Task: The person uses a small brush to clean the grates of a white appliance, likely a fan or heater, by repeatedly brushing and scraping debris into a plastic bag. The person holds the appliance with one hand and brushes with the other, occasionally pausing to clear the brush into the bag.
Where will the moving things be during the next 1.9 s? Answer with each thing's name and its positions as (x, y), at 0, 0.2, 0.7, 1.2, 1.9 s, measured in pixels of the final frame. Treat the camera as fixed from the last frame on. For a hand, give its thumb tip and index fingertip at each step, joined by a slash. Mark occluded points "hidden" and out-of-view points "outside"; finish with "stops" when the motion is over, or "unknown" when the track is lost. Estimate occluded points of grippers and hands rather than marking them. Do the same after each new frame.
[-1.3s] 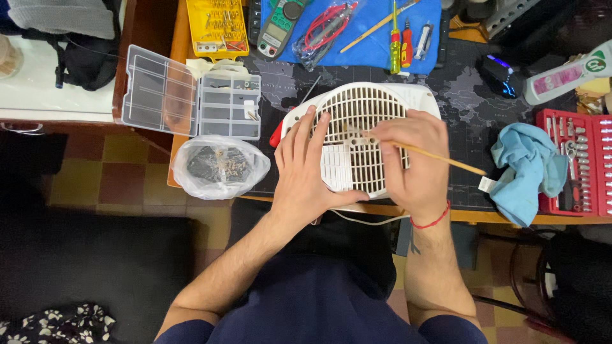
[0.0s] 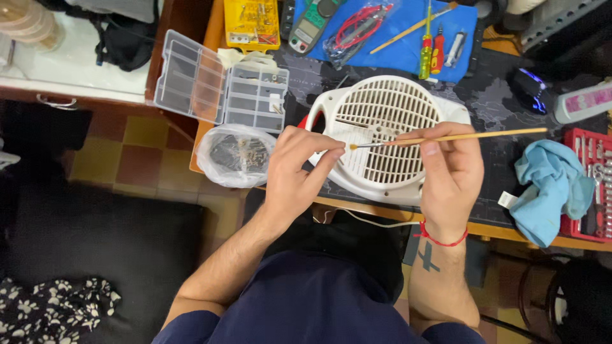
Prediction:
small wooden-handled paintbrush: (447, 138) (447, 136) (429, 135) (425, 135) (496, 124)
left hand: (342, 150)/(345, 147) (313, 145)/(317, 143) (239, 148)/(247, 149) (241, 154)/(232, 132) (376, 161)/(349, 85)
right hand: (428, 140)/(426, 137) (425, 137)/(424, 136) (417, 135)/(422, 134) (425, 134)/(431, 133) (482, 124)/(484, 123)

